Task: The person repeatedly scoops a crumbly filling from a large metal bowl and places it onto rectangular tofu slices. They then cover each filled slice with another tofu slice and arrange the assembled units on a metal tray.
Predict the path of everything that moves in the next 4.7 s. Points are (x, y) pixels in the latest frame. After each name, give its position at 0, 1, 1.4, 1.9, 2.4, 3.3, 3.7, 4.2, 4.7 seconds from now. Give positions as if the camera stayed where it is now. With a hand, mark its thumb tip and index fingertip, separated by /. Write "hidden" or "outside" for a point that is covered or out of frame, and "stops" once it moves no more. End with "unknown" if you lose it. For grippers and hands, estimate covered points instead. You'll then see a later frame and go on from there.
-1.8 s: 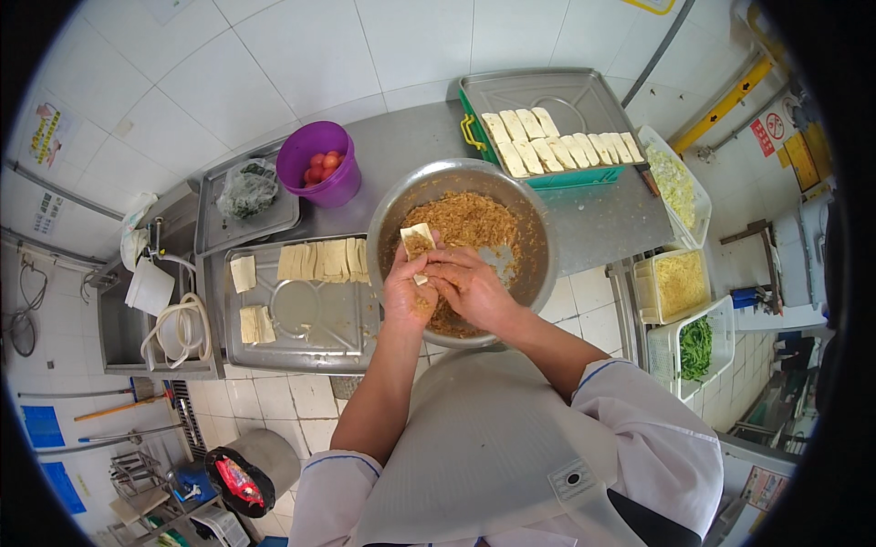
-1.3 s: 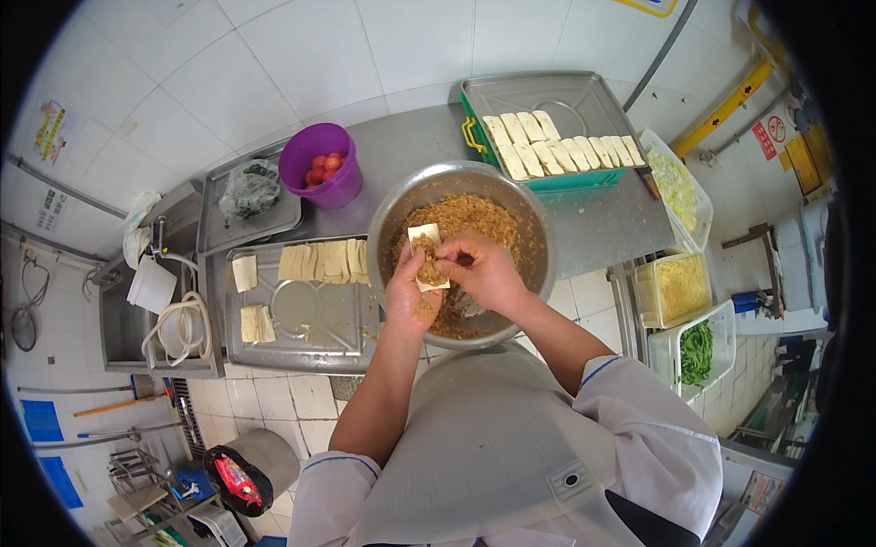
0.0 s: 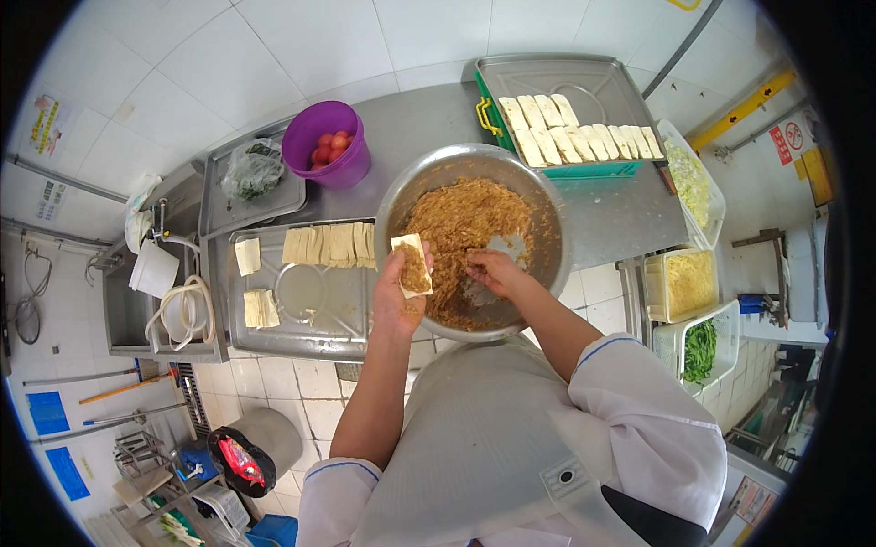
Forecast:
tofu slice: (412, 265) (437, 267) (435, 265) (424, 244) (382, 264) (247, 340) (247, 333) (252, 314) (265, 269)
tofu slice: hidden hidden hidden hidden hidden hidden (271, 248) (254, 259) (240, 293)
left hand: (397, 252)/(412, 241) (417, 246)/(438, 238) (415, 245)/(437, 236) (421, 248)/(426, 222) (364, 252)/(381, 239) (235, 338)/(243, 326) (236, 331)/(245, 318) (236, 313)/(250, 300) (246, 271)/(267, 253)
right hand: (469, 255)/(467, 254) (443, 255)/(447, 244) (442, 252)/(448, 247) (441, 273)/(435, 261) (477, 257)/(477, 243) (280, 251)/(264, 231) (283, 251)/(279, 238) (264, 257)/(264, 253) (258, 287)/(257, 281)

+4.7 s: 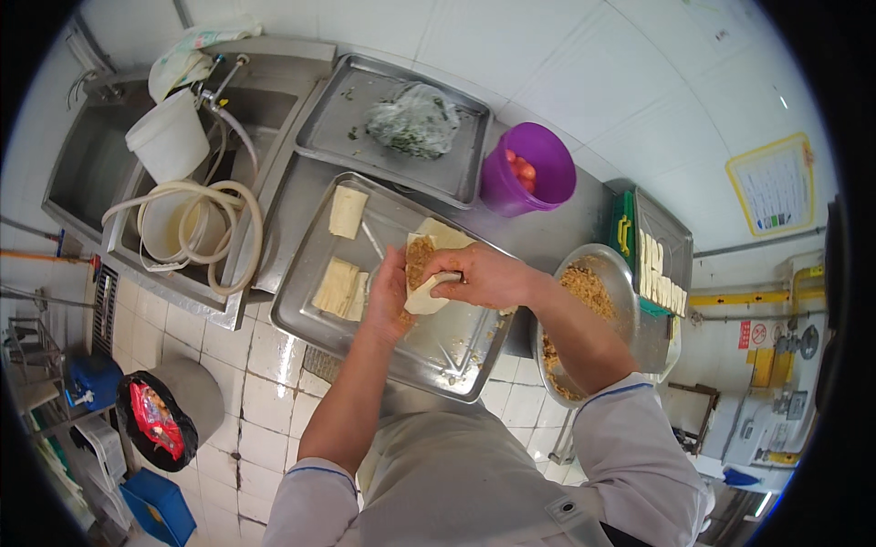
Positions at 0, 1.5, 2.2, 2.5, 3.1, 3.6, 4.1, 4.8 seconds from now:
tofu slice: (430, 293) (645, 350) (658, 260) (656, 260) (663, 258) (663, 258) (663, 258) hidden
left hand: (389, 246)/(425, 240) (642, 341)/(639, 334) (651, 268)/(637, 258) (653, 269)/(637, 267) (639, 301)/(629, 291) (559, 357)/(531, 332) (396, 400)/(350, 365) (371, 273)/(378, 265)
right hand: (440, 291)/(432, 279) (645, 338)/(633, 333) (654, 256)/(646, 248) (648, 256)/(645, 245) (666, 264)/(663, 255) (609, 316)/(601, 304) (473, 303)/(463, 291) (356, 216)/(355, 190)

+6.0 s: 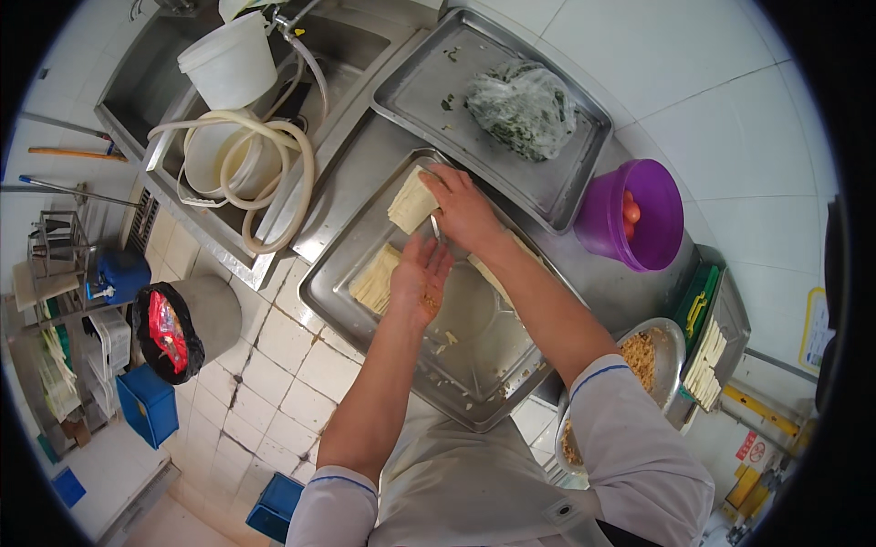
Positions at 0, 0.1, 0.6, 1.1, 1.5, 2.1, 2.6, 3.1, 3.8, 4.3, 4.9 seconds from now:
tofu slice: hidden hidden hidden (414, 213) (414, 214) (413, 256) (446, 374) (503, 432) (572, 416) (617, 425) (621, 431)
left hand: (414, 233)/(424, 235) (407, 231)/(422, 234) (387, 216)/(412, 218) (385, 215)/(406, 215) (385, 215)/(407, 216) (386, 236)/(418, 227) (419, 363)/(450, 320) (499, 424)/(524, 393) (580, 400)/(593, 389) (626, 410)/(640, 396) (633, 435)/(645, 398)
right hand: (441, 209)/(431, 179) (433, 207)/(419, 185) (431, 202)/(423, 193) (433, 211)/(429, 196) (433, 215)/(427, 201) (425, 285)/(420, 267) (614, 364)/(615, 351) (579, 387)/(578, 383) (584, 413)/(579, 400) (630, 432)/(636, 427) (638, 441)/(644, 433)

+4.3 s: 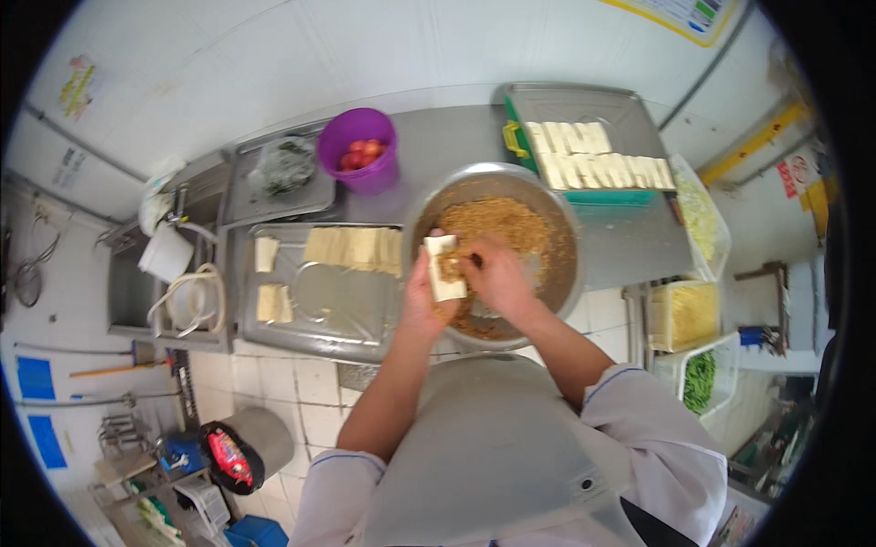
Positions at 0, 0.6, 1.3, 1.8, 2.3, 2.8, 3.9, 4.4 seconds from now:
tofu slice: (445, 268) (449, 268) (456, 275) (431, 252) (417, 251) (396, 263) (433, 268) (436, 268)
left hand: (423, 249)/(441, 231) (453, 261)/(449, 229) (435, 251)/(461, 240) (411, 239)/(429, 220) (386, 239)/(405, 221) (366, 253)/(387, 231) (412, 250)/(425, 232) (416, 248)/(432, 229)
right hand: (462, 262)/(464, 254) (463, 260)/(467, 250) (462, 261)/(462, 243) (437, 309)/(436, 261) (479, 267)/(475, 258) (464, 323)/(467, 316) (451, 274)/(444, 263) (444, 266)/(445, 256)

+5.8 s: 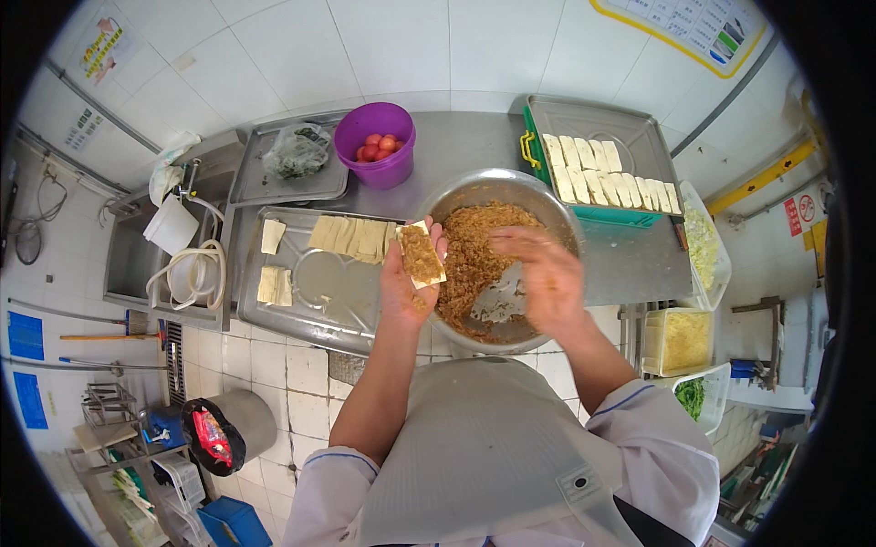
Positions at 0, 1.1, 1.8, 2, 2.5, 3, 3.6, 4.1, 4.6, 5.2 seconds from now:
tofu slice: (420, 254) (250, 301) (252, 286) (253, 285) (258, 266) (268, 234) hidden hidden hidden hidden
tofu slice: hidden hidden (291, 235) (288, 236) (263, 235) (258, 249) (317, 241) (468, 287) (562, 313) (640, 211)
left hand: (390, 239)/(414, 221) (233, 299)/(245, 282) (235, 282)/(249, 269) (236, 281)/(250, 267) (241, 262)/(256, 249) (253, 234)/(272, 218) (316, 244)/(338, 213) (476, 284)/(494, 258) (565, 291)/(581, 302) (632, 201)/(641, 207)
right hand: (509, 275)/(500, 252) (299, 237)/(304, 219) (291, 243)/(296, 237) (288, 243)/(293, 236) (268, 242)/(271, 235) (265, 253)/(266, 243) (327, 218)/(336, 198) (478, 272)/(471, 259) (575, 289)/(567, 286) (636, 201)/(627, 200)

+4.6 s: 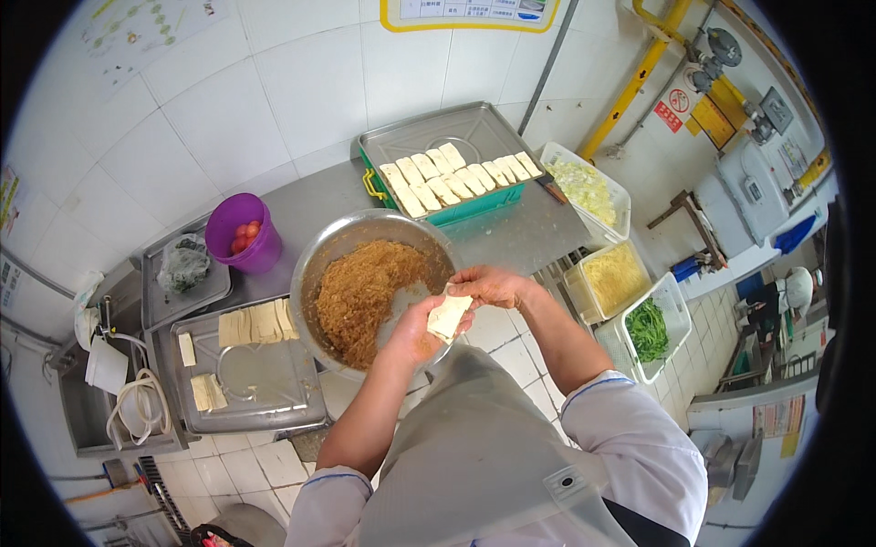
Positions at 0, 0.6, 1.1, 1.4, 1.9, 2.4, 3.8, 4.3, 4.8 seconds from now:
tofu slice: (448, 316) (495, 191) (467, 161) (462, 159) (466, 153) (466, 153) hidden hidden hidden
tofu slice: hidden hidden hidden hidden hidden hidden (211, 340) (190, 359) (184, 388)
left hand: (441, 295)/(464, 297) (485, 186)/(498, 187) (457, 176)/(464, 174) (456, 172)/(463, 175) (447, 181)/(453, 187) (434, 290)/(409, 267) (193, 381)/(203, 381) (187, 378)/(204, 371) (163, 392)/(180, 370)
right hand: (450, 290)/(445, 290) (489, 184)/(481, 187) (465, 154)/(457, 156) (460, 154)/(449, 157) (458, 147)/(450, 142) (411, 222)/(396, 202) (207, 339)/(211, 327) (193, 361)/(192, 355) (232, 389)/(223, 375)

